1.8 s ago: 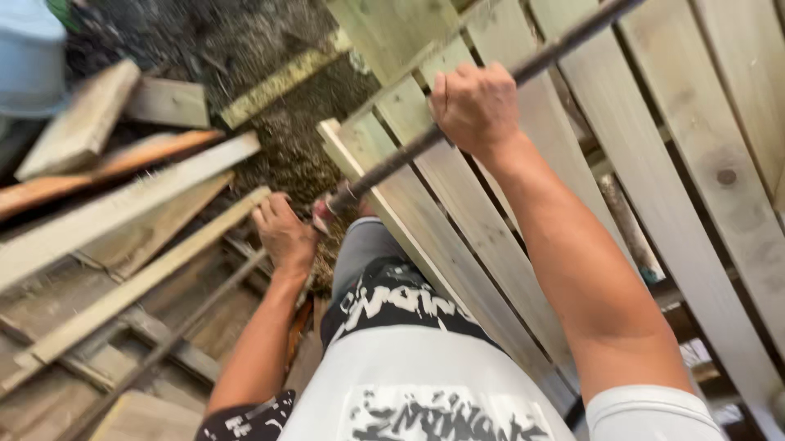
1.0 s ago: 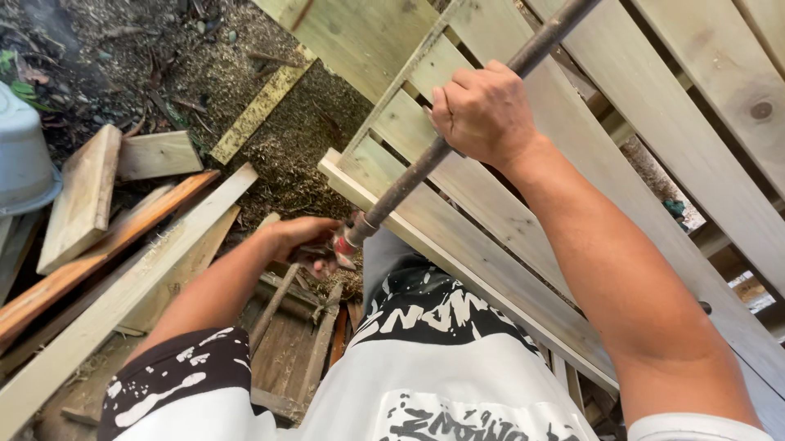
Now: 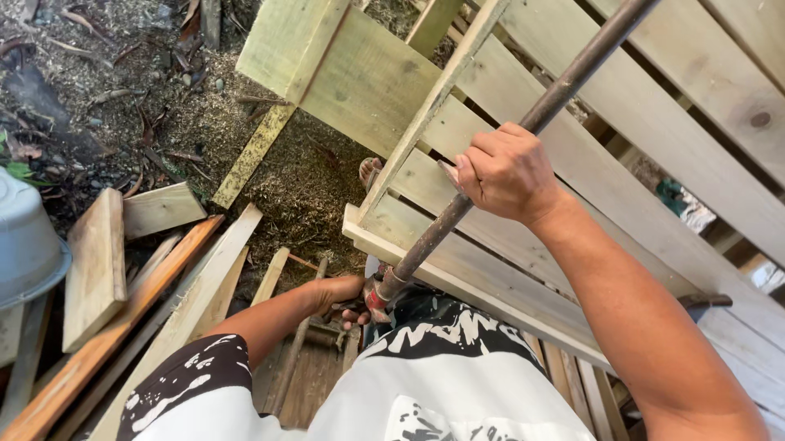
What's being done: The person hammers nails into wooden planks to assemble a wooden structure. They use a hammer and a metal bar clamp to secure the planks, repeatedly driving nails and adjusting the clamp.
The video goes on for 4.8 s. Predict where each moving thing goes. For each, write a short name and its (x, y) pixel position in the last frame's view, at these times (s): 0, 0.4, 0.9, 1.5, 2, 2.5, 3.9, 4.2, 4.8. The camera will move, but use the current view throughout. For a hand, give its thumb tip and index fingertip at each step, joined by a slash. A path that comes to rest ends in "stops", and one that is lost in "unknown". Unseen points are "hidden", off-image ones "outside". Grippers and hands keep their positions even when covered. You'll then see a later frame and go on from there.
black claw hammer: (699, 309) (699, 309) (699, 309) (743, 389) (628, 310) (594, 350) outside outside outside
long metal pipe clamp with red jaws: (481, 181) (471, 176) (464, 161) stops
bunch of small metal nails: hidden hidden (260, 223) outside hidden hidden (402, 311) (304, 275) (350, 162)
left hand: (376, 288)/(380, 313) (342, 263)/(354, 274) (250, 214)/(262, 209) outside outside outside (404, 315)/(411, 311) (302, 273)/(310, 266) (354, 168)/(361, 159)
right hand: (458, 155)/(478, 172) (516, 195)/(512, 186) (651, 331)/(671, 331) (627, 302)/(653, 298) (621, 308)/(629, 304) (606, 306)/(617, 296) (589, 332)/(585, 329) (507, 337)/(506, 333) (438, 360)/(440, 349)

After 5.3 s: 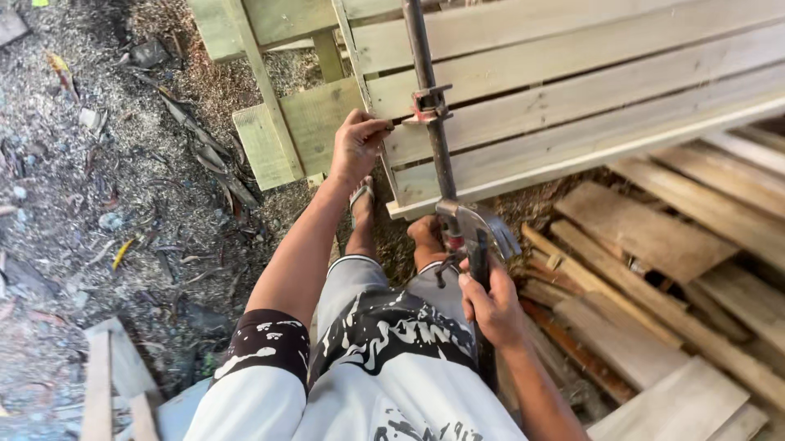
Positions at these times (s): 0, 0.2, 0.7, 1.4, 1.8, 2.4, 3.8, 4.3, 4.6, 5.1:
black claw hammer: (477, 255) (455, 242) (429, 182) (413, 184) (411, 183) (440, 187) (442, 177) (420, 167) (561, 228) (592, 290)
left hand: (388, 131)/(393, 121) (385, 135)/(393, 125) (388, 139)/(394, 129) (384, 140)/(394, 132) (384, 138)/(393, 130) (402, 166)/(390, 167) (402, 165)/(391, 162) (401, 160)/(393, 145) (367, 177)/(367, 176) (303, 185)/(326, 202)
right hand: (463, 278)/(462, 268) (443, 261)/(441, 252) (410, 196)/(419, 190) (402, 197)/(412, 190) (399, 199)/(410, 197) (413, 204)/(422, 192) (410, 192)/(423, 187) (414, 187)/(425, 186) (528, 224)/(532, 220) (576, 285)/(575, 295)

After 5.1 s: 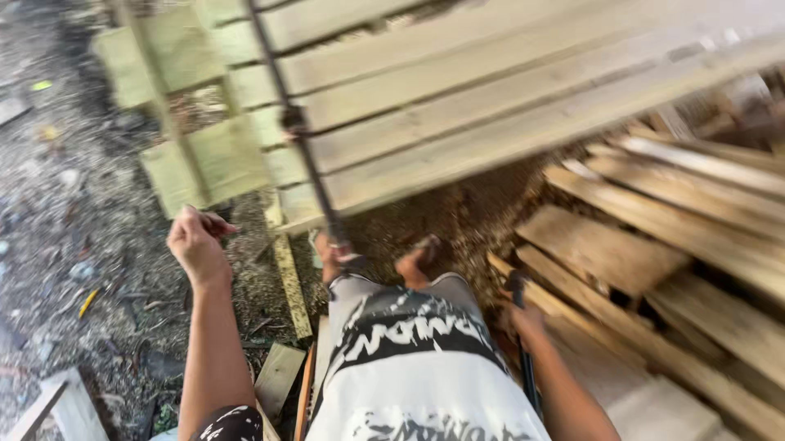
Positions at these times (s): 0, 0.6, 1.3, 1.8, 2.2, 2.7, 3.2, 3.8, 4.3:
black claw hammer: (519, 306) (547, 306) (568, 281) (591, 259) (595, 244) (548, 257) (493, 275) (369, 245) (338, 219)
bunch of small metal nails: hidden outside hidden hidden (610, 2) (488, 252) (275, 249) (286, 200) (279, 173)
left hand: (185, 206)/(211, 222) outside outside outside (598, 18)/(604, 16) (495, 255)/(494, 249) (277, 245)/(276, 238) (281, 193)/(282, 186) (282, 178)/(281, 171)
right hand: (502, 302)/(504, 314) (533, 295)/(524, 310) (561, 259)/(548, 281) (580, 246)/(567, 264) (581, 234)/(577, 253) (532, 263)/(541, 273) (485, 283)/(488, 290) (356, 256)/(357, 255) (326, 229)/(325, 234)

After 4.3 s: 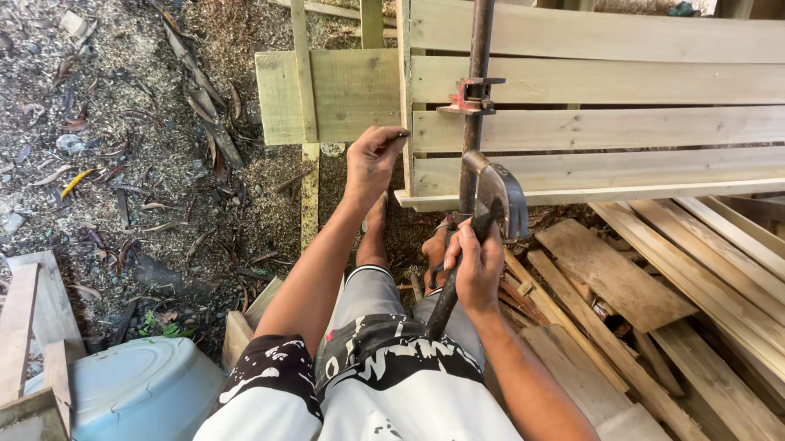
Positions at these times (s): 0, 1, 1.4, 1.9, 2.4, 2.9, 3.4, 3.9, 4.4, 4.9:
black claw hammer: (485, 220) (448, 200) (427, 196) (427, 188) (425, 207) (443, 205) (437, 229) (556, 330) (432, 326) (415, 319)
bunch of small metal nails: (402, 134) (421, 140) hidden hidden hidden hidden hidden hidden hidden hidden
left hand: (403, 141)/(405, 132) (419, 138)/(420, 135) (418, 139)/(419, 137) (415, 143)/(425, 135) (407, 142)/(406, 139) (415, 209)/(409, 189) (414, 199)/(413, 186) (412, 197)/(416, 185) (412, 212)/(412, 204) (412, 213)/(411, 208)
right hand: (467, 228)/(460, 230) (429, 207)/(433, 209) (419, 205)/(432, 205) (417, 199)/(433, 200) (410, 230)/(424, 221) (427, 220)/(435, 213) (417, 254)/(428, 237) (527, 320)/(533, 323) (423, 329)/(435, 330) (408, 329)/(418, 332)

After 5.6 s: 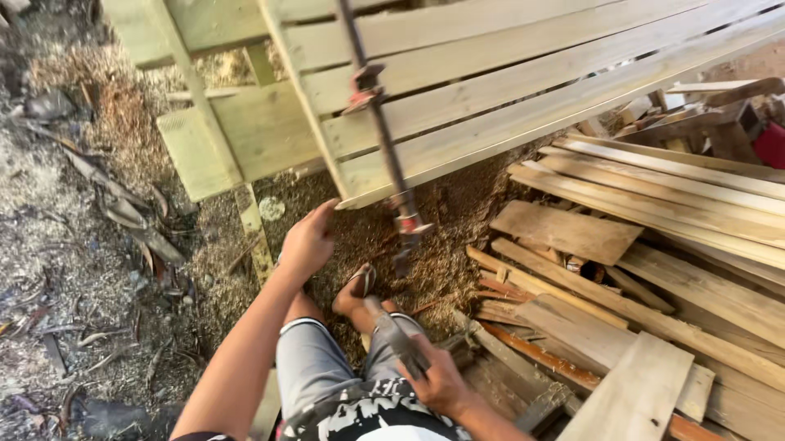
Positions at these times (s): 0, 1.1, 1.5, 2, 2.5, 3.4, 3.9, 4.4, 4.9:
black claw hammer: (402, 347) (387, 198) (371, 189) (374, 188) (382, 197) (360, 180) (373, 227) (470, 326) (534, 332)
left hand: (329, 231)/(335, 204) (317, 111)/(309, 113) (318, 113)/(307, 113) (317, 115)/(308, 115) (316, 117)/(308, 116) (315, 107)/(306, 103) (314, 104)/(301, 120) (286, 207)/(273, 217) (325, 197)/(322, 225)
right hand: (400, 362)/(398, 344) (363, 219)/(361, 219) (353, 215)/(360, 213) (356, 213)/(363, 205) (357, 210)/(375, 195) (347, 204)/(363, 196) (368, 244)/(372, 238) (445, 334)/(447, 344) (511, 308)/(510, 324)

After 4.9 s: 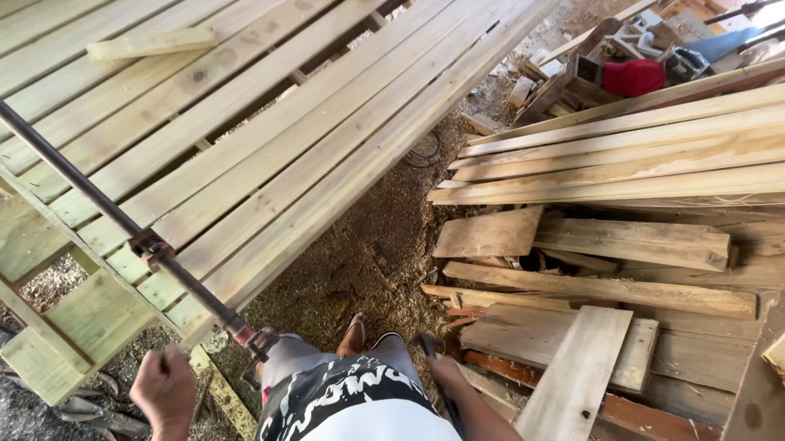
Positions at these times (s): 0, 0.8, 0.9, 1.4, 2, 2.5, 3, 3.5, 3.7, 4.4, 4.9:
black claw hammer: (437, 367) (420, 231) (419, 221) (410, 147) (350, 153) (309, 167) stops
left hand: (171, 343)/(180, 368) (380, 231)/(384, 222) (371, 214)/(379, 201) (316, 206)/(310, 182) (286, 378)/(231, 394) (293, 346)/(250, 366) (271, 337)/(261, 353) (267, 348)/(258, 354) (274, 361)/(263, 385) (259, 374)/(279, 335) (285, 339)/(256, 363)
right hand: (417, 350)/(422, 366) (417, 294)/(426, 302) (421, 281)/(431, 288) (411, 161)/(420, 153) (365, 164)/(365, 152) (195, 174)/(203, 178) (111, 217)/(126, 217) (119, 209)/(132, 209) (116, 208)/(126, 209) (108, 219)/(118, 220) (120, 213)/(132, 213)

